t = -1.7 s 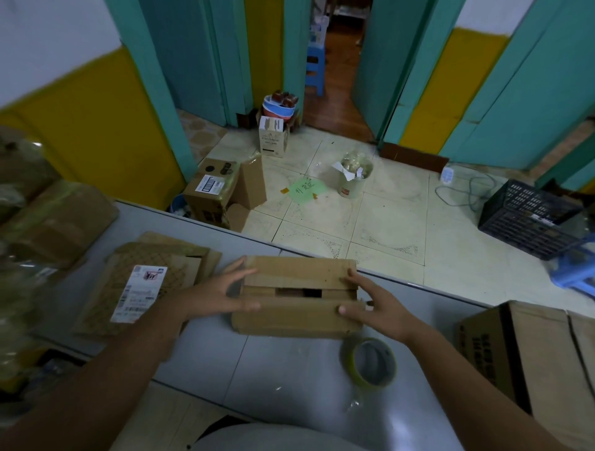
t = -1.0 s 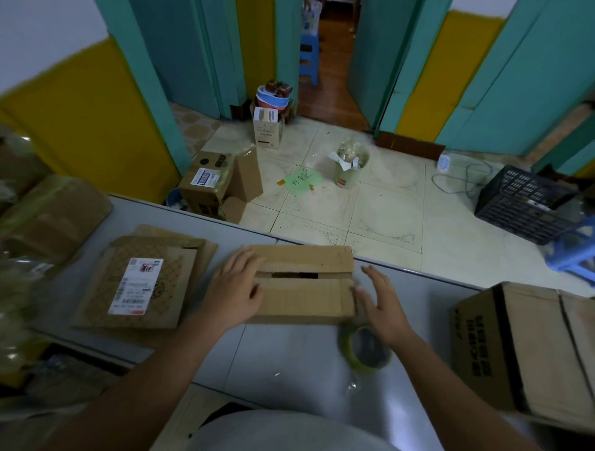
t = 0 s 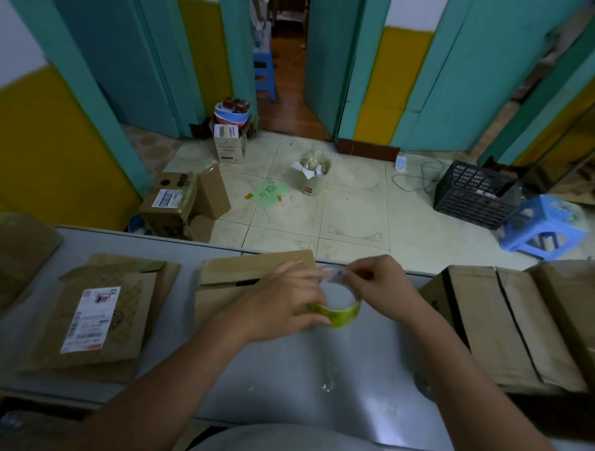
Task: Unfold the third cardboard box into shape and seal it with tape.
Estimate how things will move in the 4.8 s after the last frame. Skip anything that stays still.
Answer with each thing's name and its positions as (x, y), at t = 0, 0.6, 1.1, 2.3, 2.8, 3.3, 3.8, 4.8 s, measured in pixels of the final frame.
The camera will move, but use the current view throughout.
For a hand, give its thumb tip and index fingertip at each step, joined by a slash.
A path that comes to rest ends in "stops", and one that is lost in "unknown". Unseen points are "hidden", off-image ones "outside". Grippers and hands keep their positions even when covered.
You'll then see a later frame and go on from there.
yellow-green roll of clear tape: (336, 301) (288, 275) (285, 274) (265, 282) (264, 291) (248, 292) (243, 295) (206, 279)
left hand: (329, 320)/(323, 307) (287, 297)/(285, 284) (282, 296)/(281, 285) (279, 278)/(262, 293) (271, 284)/(254, 301) (267, 278)/(245, 295) (258, 278)/(246, 301) (204, 253)/(202, 280)
right hand: (344, 272)/(344, 286) (308, 269)/(309, 260) (315, 272)/(317, 257) (320, 274)/(322, 263) (316, 258)/(312, 255) (323, 252)/(320, 250) (334, 252)/(328, 252) (343, 239)/(339, 238)

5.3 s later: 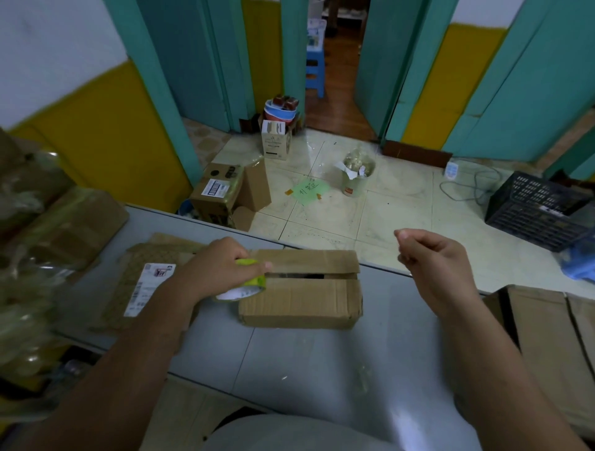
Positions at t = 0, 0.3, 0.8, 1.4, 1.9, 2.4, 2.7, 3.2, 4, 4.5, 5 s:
small brown cardboard box: (301, 287) (301, 287) (301, 287) (301, 287) (301, 287) (301, 287) (301, 287) (301, 287) (300, 287) (346, 292) (365, 291)
yellow-green roll of clear tape: (239, 280) (228, 281) (209, 280) (204, 276) (205, 283) (211, 288) (207, 288) (208, 284) (215, 289) (271, 316) (292, 328)
left hand: (271, 266)/(232, 276) (253, 256)/(223, 279) (236, 266)/(204, 275) (240, 268)/(210, 261) (237, 270)/(238, 267) (247, 279)/(246, 281) (243, 278)/(245, 283) (242, 276)/(244, 284) (245, 282)/(241, 285) (296, 299)/(296, 304) (313, 304)/(313, 311)
right hand: (399, 236)/(396, 235) (396, 245)/(392, 243) (380, 259)/(378, 257) (367, 271)/(367, 271) (370, 269)/(368, 270) (372, 266)/(370, 267) (366, 273)/(364, 275) (364, 281)/(360, 282) (350, 278)/(341, 287) (399, 261)/(391, 283) (335, 283)/(347, 258)

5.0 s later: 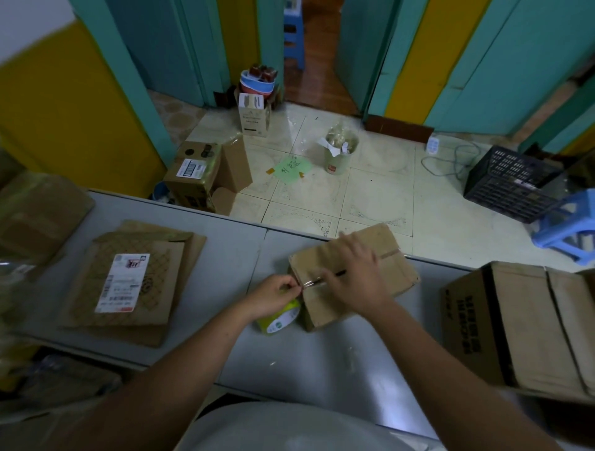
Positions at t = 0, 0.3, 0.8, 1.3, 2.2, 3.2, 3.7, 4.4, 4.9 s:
small brown cardboard box: (352, 274) (351, 274) (350, 274) (350, 274) (380, 269) stops
yellow-green roll of clear tape: (279, 315) (275, 313) (273, 309) (268, 313) (308, 313) (319, 314) (319, 314) (306, 310) (303, 310)
curved knife with orange handle: hidden hidden hidden (483, 406) hidden (502, 413) (470, 413) (345, 312) (339, 309)
left hand: (299, 289)/(300, 296) (291, 292)/(287, 285) (286, 296)/(273, 310) (287, 300)/(268, 311) (319, 297)/(310, 304) (463, 390)/(465, 351) (447, 380)/(454, 342) (313, 310)/(301, 282) (321, 303)/(333, 263)
right hand: (321, 267)/(333, 241) (309, 282)/(326, 250) (308, 280)/(326, 250) (309, 280)/(327, 250) (352, 276)/(360, 247) (482, 429)/(487, 411) (471, 429)/(469, 416) (349, 323)/(350, 322) (344, 314)/(346, 324)

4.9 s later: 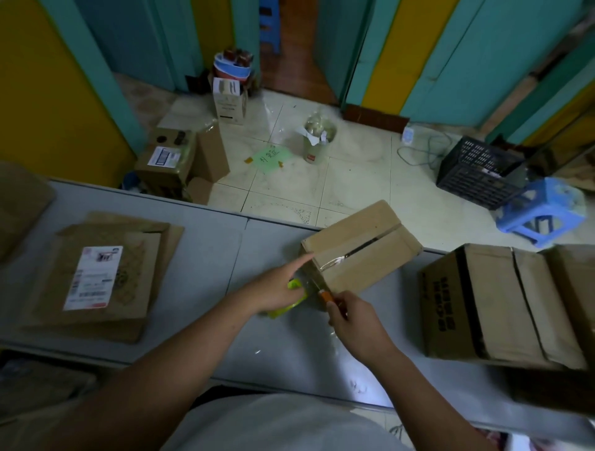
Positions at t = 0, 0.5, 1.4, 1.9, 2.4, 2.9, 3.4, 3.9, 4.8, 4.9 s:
yellow-green roll of clear tape: (287, 297) (285, 293) (281, 295) (265, 285) (264, 300) (262, 299) (262, 299) (262, 299) (255, 289) (263, 287)
curved knife with orange handle: (324, 294) (321, 287) (354, 342) (367, 343) stops
left hand: (305, 289)/(316, 249) (303, 285)/(319, 250) (298, 283)/(322, 250) (291, 287)/(303, 241) (292, 282)/(294, 247) (315, 275)/(327, 261) (317, 277)/(324, 268) (316, 275)/(325, 266) (267, 310)/(256, 309) (272, 308)/(260, 308)
right hand: (328, 299)/(330, 308) (320, 282)/(328, 305) (357, 348)/(358, 349) (363, 305)/(362, 300) (318, 283)/(329, 263) (317, 277)/(327, 265) (318, 276)/(326, 267) (321, 275)/(326, 268) (295, 277)/(296, 271) (285, 285)/(292, 257)

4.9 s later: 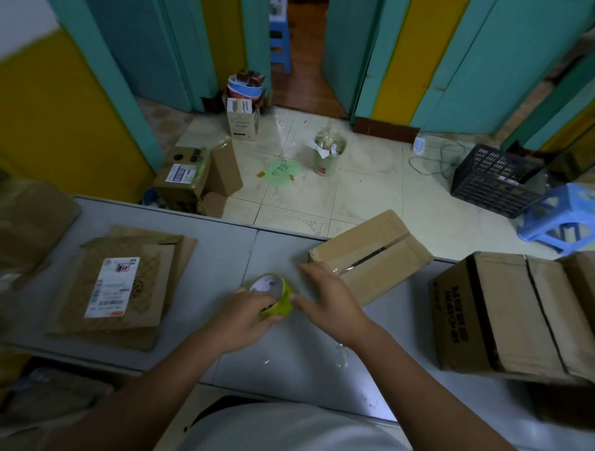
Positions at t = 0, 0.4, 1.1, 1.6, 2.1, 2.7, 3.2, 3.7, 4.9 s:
yellow-green roll of clear tape: (271, 296) (289, 282) (305, 285) (308, 289) (312, 289) (301, 288) (291, 281) (285, 282) (288, 237)
left hand: (280, 317)/(268, 316) (293, 306)/(286, 306) (303, 309)/(300, 303) (314, 288)/(308, 294) (321, 286)/(319, 295) (311, 282)/(302, 289) (303, 269)/(290, 284) (297, 274)/(279, 285) (308, 247)/(281, 230)
right hand: (291, 294)/(298, 266) (298, 292)/(311, 247) (329, 273)/(324, 266) (330, 267)/(323, 270) (344, 270)/(336, 274) (343, 274)/(343, 273) (356, 263)/(351, 264) (357, 269)/(354, 271) (360, 312)/(355, 311)

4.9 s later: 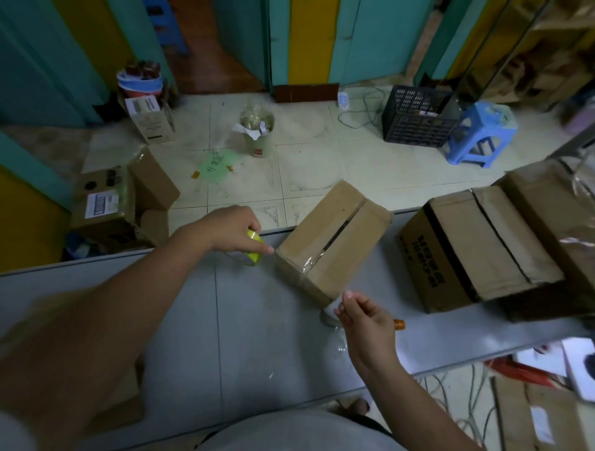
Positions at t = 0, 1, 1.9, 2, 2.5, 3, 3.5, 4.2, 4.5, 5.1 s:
small brown cardboard box: (333, 242) (333, 241) (297, 240) (297, 239) (300, 239) (293, 241) stops
yellow-green roll of clear tape: (249, 246) (257, 245) (243, 308) (244, 305) (254, 306) (280, 322) (279, 327) (273, 324) (273, 329) (270, 330)
curved knife with orange handle: (364, 323) (364, 323) (364, 323) (364, 323) (364, 323) (364, 323) (364, 323) (363, 326) (374, 317) (313, 317)
left hand: (274, 249)/(239, 240) (280, 252)/(270, 243) (268, 291)/(269, 292) (269, 291)/(268, 291) (274, 289)/(273, 287) (297, 298)/(292, 301) (288, 305)/(290, 305) (288, 305)/(289, 267) (286, 309)/(287, 265) (289, 312)/(288, 265)
right hand: (346, 297)/(342, 299) (334, 303)/(332, 301) (346, 274)/(342, 271) (344, 274)/(340, 272) (346, 268)/(342, 274) (344, 250)/(343, 266) (344, 245)/(338, 258) (378, 339)/(381, 326) (391, 333)/(390, 326) (325, 329)/(335, 338)

